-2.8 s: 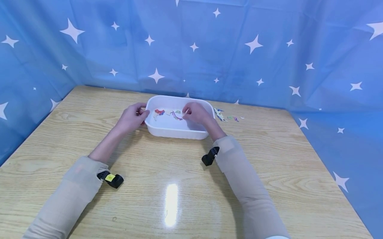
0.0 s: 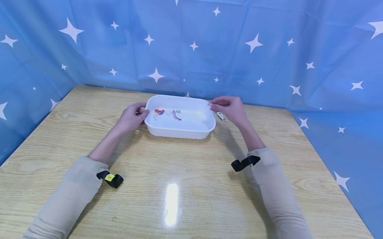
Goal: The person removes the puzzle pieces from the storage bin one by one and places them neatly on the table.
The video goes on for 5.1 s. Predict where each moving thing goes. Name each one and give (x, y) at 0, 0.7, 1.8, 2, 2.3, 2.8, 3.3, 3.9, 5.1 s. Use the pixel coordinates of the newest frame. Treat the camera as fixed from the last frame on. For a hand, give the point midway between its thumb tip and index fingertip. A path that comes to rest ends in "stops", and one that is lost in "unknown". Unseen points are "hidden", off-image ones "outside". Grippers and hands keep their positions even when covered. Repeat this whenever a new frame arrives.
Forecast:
small pink and white puzzle piece: (209, 104) (243, 110) (249, 119) (249, 119) hidden hidden hidden (248, 119) (248, 119)
right hand: (216, 104) (249, 109) (256, 118) (256, 118) (254, 115) (242, 107) (219, 100) (196, 101) (183, 116)

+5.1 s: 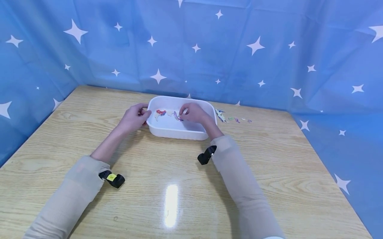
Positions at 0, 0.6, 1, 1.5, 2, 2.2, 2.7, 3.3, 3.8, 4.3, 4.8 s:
small green puzzle piece: (180, 113) (180, 114) (184, 113) (196, 108) (219, 108) (230, 110) (250, 118) (256, 122) stops
right hand: (184, 116) (185, 117) (189, 114) (202, 108) (226, 106) (237, 109) (258, 118) (264, 121) (264, 122) (265, 120) (257, 114)

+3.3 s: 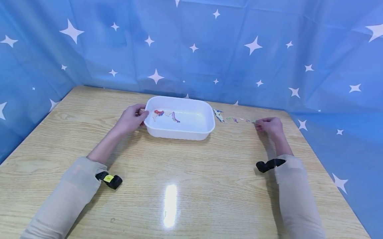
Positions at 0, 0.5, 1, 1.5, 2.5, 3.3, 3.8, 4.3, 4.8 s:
right hand: (262, 121) (263, 122) (263, 120) (255, 114) (201, 111) (181, 120) (183, 123) stops

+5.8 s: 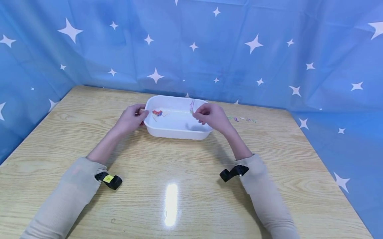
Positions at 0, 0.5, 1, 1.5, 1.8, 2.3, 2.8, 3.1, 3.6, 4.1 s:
long curved purple puzzle piece: (192, 108) (214, 106) (226, 119) (223, 126) (222, 126) (222, 129) stops
right hand: (199, 116) (219, 115) (232, 125) (232, 132) (232, 132) (232, 132) (233, 120) (225, 114) (203, 112) (183, 111)

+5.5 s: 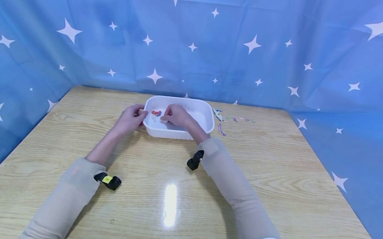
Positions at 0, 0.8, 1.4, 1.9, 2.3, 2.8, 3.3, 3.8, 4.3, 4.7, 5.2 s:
white and yellow puzzle piece: (163, 118) (164, 116) (176, 113) (187, 112) (201, 114) (221, 119) (231, 124) (231, 128) (230, 130) stops
right hand: (168, 118) (167, 116) (179, 115) (190, 114) (203, 116) (224, 120) (235, 126) (236, 129) (235, 131) (236, 128) (232, 117)

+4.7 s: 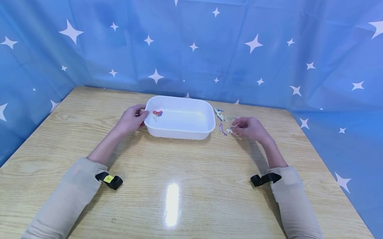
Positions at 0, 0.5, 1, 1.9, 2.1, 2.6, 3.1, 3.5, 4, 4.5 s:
red and purple puzzle piece: (157, 113) (157, 113) (157, 113) (157, 113) (157, 113) (157, 113) (158, 113) (160, 115) (162, 111) (174, 106)
right hand: (237, 128) (233, 116) (215, 112) (179, 109) (173, 108) (163, 109) (161, 115) (163, 117) (163, 114) (176, 108)

